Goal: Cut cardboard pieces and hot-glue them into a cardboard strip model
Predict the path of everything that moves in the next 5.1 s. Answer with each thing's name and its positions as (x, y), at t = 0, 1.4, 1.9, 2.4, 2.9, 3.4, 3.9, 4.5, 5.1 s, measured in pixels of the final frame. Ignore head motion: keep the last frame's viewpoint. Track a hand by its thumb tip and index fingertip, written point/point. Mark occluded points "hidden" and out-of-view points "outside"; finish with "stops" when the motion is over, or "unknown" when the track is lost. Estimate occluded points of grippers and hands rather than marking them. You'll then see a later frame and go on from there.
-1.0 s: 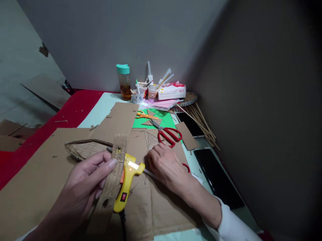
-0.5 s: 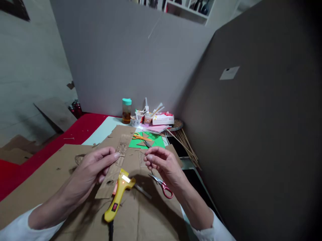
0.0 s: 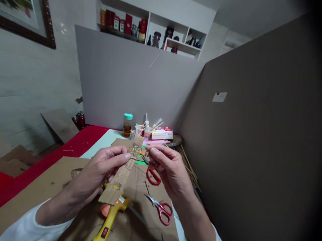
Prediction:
cardboard strip with two holes: (122, 173) (131, 184) (131, 184) (131, 183) (131, 183) (129, 184) (126, 186) (129, 188) (130, 188)
left hand: (136, 155)/(127, 163) (140, 161)/(133, 169) (141, 161)/(135, 169) (138, 161)/(134, 172) (136, 159)/(132, 171) (133, 160)/(130, 173) (135, 161)/(128, 176) (137, 164)/(129, 179) (136, 163)/(130, 179)
right hand: (150, 148)/(147, 148) (146, 155)/(146, 154) (144, 157)/(143, 159) (145, 156)/(143, 159) (144, 158)/(143, 160) (146, 156)/(148, 154) (147, 162)/(149, 145) (145, 160)/(145, 147) (144, 161)/(144, 149)

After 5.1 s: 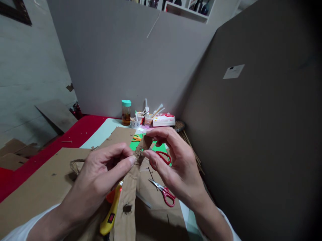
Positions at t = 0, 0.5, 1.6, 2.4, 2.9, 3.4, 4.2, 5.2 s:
cardboard strip with two holes: (131, 182) (129, 184) (136, 148) (127, 133) (132, 131) (139, 141) (128, 134) (115, 139)
left hand: (136, 154)/(131, 171) (137, 155)/(129, 174) (124, 156)/(131, 162) (109, 133)/(102, 128) (135, 152)/(128, 159) (138, 161)/(124, 175) (128, 152)/(115, 163) (116, 155)/(103, 162)
right hand: (146, 151)/(144, 137) (145, 150)/(144, 138) (167, 130)/(159, 150) (139, 155)/(139, 170) (143, 156)/(141, 171) (162, 136)/(165, 159) (136, 148)/(133, 145) (163, 137)/(158, 149)

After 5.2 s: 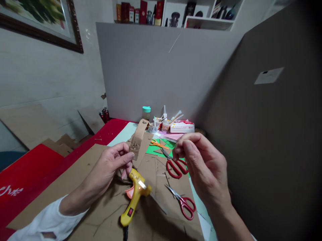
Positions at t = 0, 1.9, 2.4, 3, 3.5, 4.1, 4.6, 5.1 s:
cardboard strip with two holes: (139, 139) (151, 180) (156, 185) (150, 175) (140, 175) (144, 180) (153, 176) (141, 169)
right hand: (185, 140)/(179, 150) (169, 173)/(171, 163) (173, 177)/(175, 166) (167, 178)/(171, 169) (150, 187)/(153, 191) (137, 199)/(146, 209) (145, 190)/(146, 203) (186, 203)/(183, 203)

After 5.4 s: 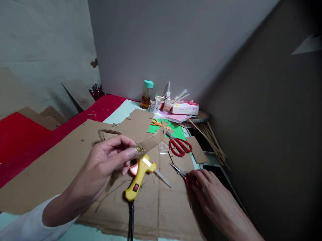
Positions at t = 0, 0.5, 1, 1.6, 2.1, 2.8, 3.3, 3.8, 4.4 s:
cardboard strip with two holes: (150, 143) (147, 136) (145, 135) (145, 134) (142, 147) (156, 139) (150, 141) (143, 142) (142, 143)
large red-handled scissors: (176, 143) (176, 143) (173, 141) (188, 131) (167, 153) (163, 156) (163, 159) stops
left hand: (139, 150)/(136, 148) (141, 149)/(136, 144) (139, 147)/(134, 145) (139, 148)/(135, 143) (142, 152)/(141, 144) (143, 157)/(141, 150) (142, 158)/(139, 150) (142, 160)/(134, 152) (143, 162)/(139, 157)
right hand: (195, 181)/(188, 178) (188, 164)/(185, 161) (174, 150)/(176, 145) (188, 144)/(194, 131) (176, 166)/(167, 144) (166, 168)/(166, 149) (166, 170)/(164, 148) (164, 172)/(160, 150) (167, 169)/(162, 149)

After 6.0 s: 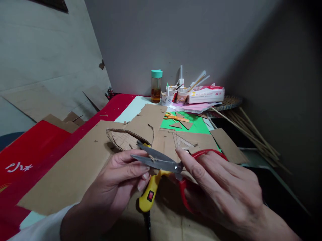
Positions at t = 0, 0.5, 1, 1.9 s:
cardboard strip with two holes: hidden (162, 143) (165, 148) (174, 160)
large red-handled scissors: (182, 169) (185, 172) (194, 172) (205, 152)
right hand: (186, 170)/(181, 151) (192, 170)/(184, 154) (190, 170)/(182, 164) (174, 168)/(185, 144)

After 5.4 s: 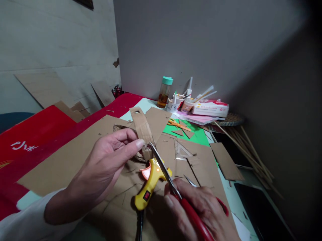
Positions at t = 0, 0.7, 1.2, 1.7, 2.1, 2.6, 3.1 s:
cardboard strip with two holes: (142, 131) (144, 128) (148, 127) (150, 135) (172, 157) (168, 165) (195, 212)
large red-handled scissors: (177, 193) (174, 194) (183, 187) (193, 180) (195, 175) (207, 171) (244, 188)
left hand: (149, 139)/(143, 149) (150, 138)/(145, 148) (150, 141)/(142, 149) (154, 142)/(142, 145) (180, 169)/(166, 167) (176, 171)/(180, 156) unknown
right hand: (168, 198)/(168, 214) (157, 216)/(164, 208) unknown

